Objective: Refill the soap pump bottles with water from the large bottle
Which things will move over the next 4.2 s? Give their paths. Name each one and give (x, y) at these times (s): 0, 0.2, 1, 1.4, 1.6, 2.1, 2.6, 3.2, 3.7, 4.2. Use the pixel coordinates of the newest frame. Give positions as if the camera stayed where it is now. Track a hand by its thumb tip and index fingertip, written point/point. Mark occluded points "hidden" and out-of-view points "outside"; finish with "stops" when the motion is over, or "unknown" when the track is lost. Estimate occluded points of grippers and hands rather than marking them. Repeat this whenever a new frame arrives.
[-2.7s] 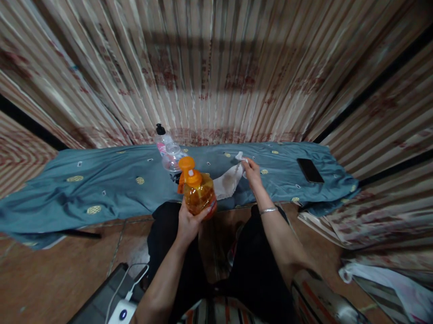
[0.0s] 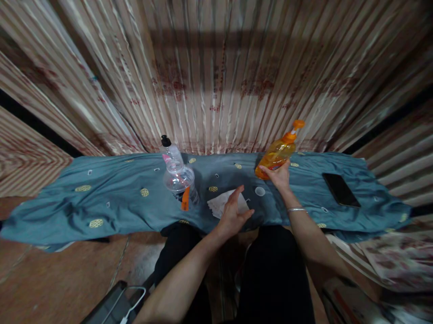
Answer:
small clear bottle with pink label: (173, 159) (173, 159) (173, 159) (179, 160) (206, 155) (234, 189) (236, 187) (234, 186) stops
black bottle cap: (166, 140) (166, 140) (166, 140) (179, 139) (217, 134) (241, 174) (247, 171) (242, 168) (246, 168) (239, 166)
left hand: (253, 212)/(245, 188) (249, 209)/(239, 185) (230, 199)/(220, 182) (229, 199)/(221, 183) (230, 199)/(217, 180) (245, 202)/(219, 173) (241, 201)/(225, 175) (240, 198)/(225, 174) stops
right hand: (268, 160)/(276, 155) (264, 173)/(284, 163) (163, 156)/(163, 142) (174, 151)/(178, 147) (204, 152)/(214, 141) (229, 192)/(236, 179) (237, 175)/(242, 168) (239, 171)/(237, 169) (240, 172)/(241, 167) (244, 172)/(249, 160)

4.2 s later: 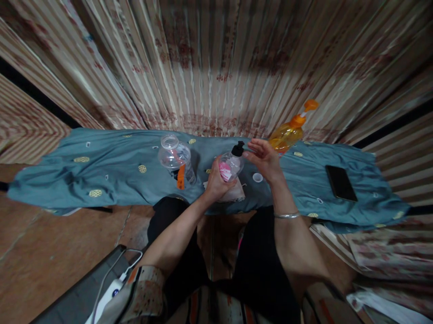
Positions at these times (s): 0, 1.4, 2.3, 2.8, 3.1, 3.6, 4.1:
black bottle cap: (238, 149) (241, 150) (242, 150) (242, 150) (243, 149) (268, 155) (268, 186)
right hand: (242, 155)/(250, 144) (236, 155)/(238, 143) (238, 155)/(239, 145) (238, 155)/(242, 144) (237, 154)/(239, 148) (264, 156)/(264, 157) (262, 185)/(263, 182)

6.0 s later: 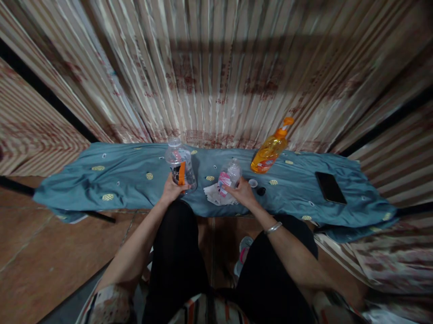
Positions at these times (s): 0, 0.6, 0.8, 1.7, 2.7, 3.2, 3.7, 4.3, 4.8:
small clear bottle with pink label: (229, 179) (233, 175) (238, 175) (235, 175) stops
large clear water bottle with orange label: (180, 167) (191, 148) (197, 154) (207, 157) (201, 155) (202, 156) (185, 153) (194, 157) (196, 160)
left hand: (192, 185)/(179, 177) (206, 168)/(199, 161) (208, 177)/(197, 167) (200, 175)/(204, 172) (196, 180)/(193, 167) (189, 178)/(183, 167) (163, 168)/(175, 164) (169, 171)/(178, 165) (175, 175)/(179, 168)
right hand: (225, 182)/(228, 177) (231, 177)/(232, 175) (234, 177)/(236, 175) (230, 178)/(233, 176) stops

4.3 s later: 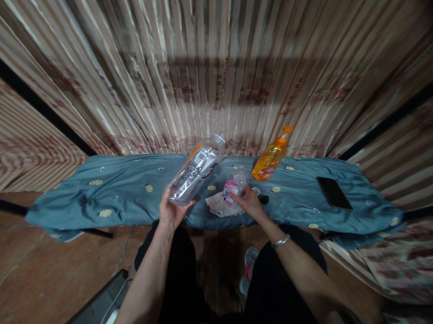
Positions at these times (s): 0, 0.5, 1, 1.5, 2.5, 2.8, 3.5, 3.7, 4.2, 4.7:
large clear water bottle with orange label: (197, 171) (199, 174) (193, 172) (193, 172) (192, 178) (192, 179) (192, 181) stops
left hand: (171, 186)/(179, 178) (177, 189)/(181, 182) (168, 189)/(172, 180) (166, 186)/(173, 177) (164, 189)/(172, 180) (164, 189)/(171, 181) (166, 190)/(171, 182) stops

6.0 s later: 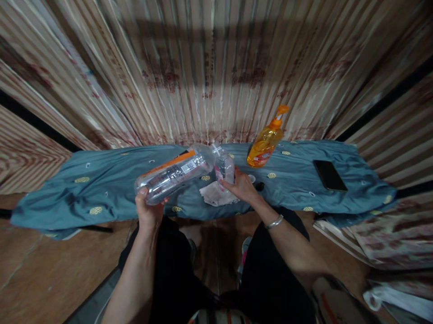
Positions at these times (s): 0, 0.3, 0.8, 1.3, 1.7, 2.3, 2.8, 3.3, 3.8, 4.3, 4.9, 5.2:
large clear water bottle with orange label: (179, 174) (177, 175) (178, 176) (178, 177) (179, 177) (189, 181) (195, 179) (268, 185) (259, 219) (278, 205) (277, 181) (274, 187)
left hand: (146, 186)/(156, 175) (145, 187)/(155, 180) (149, 189)/(152, 181) (150, 192)/(151, 180) (152, 192)/(150, 177) (157, 197)/(165, 186) (158, 203)/(169, 191) (214, 209)/(232, 199) (266, 235)/(256, 197) (281, 237)/(260, 186) (236, 184)/(223, 165) (234, 184)/(222, 166)
right hand: (220, 180)/(225, 167) (221, 180)/(226, 167) (221, 181)/(224, 171) (220, 181)/(226, 171) (220, 182)/(226, 170) (221, 183)/(228, 167) (230, 186)/(243, 163) (229, 221)/(235, 202) (248, 251)/(256, 219) (297, 231)/(279, 220) (306, 197)/(289, 187) (300, 202)/(289, 191)

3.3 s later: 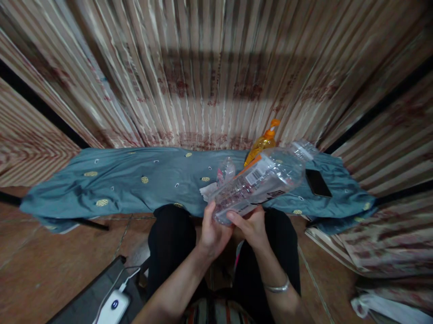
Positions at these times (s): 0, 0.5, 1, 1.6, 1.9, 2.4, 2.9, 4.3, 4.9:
large clear water bottle with orange label: (260, 182) (253, 210) (269, 200) (269, 182) (267, 187) (270, 188) (278, 193) (284, 199) (286, 198)
left hand: (215, 199)/(231, 193) (258, 220)/(251, 192) (269, 222)/(254, 184) (234, 185)/(223, 167) (232, 185)/(222, 168) (235, 187)/(223, 169) (234, 187)/(224, 169) (233, 190)/(225, 172) (233, 191)/(224, 172)
right hand: (227, 210)/(233, 197) (242, 238)/(250, 213) (284, 224)/(270, 216) (292, 195)/(280, 187) (288, 198)/(279, 192) (294, 196)/(285, 191) (298, 211)/(299, 204) (302, 223)/(309, 204) (304, 222)/(310, 207)

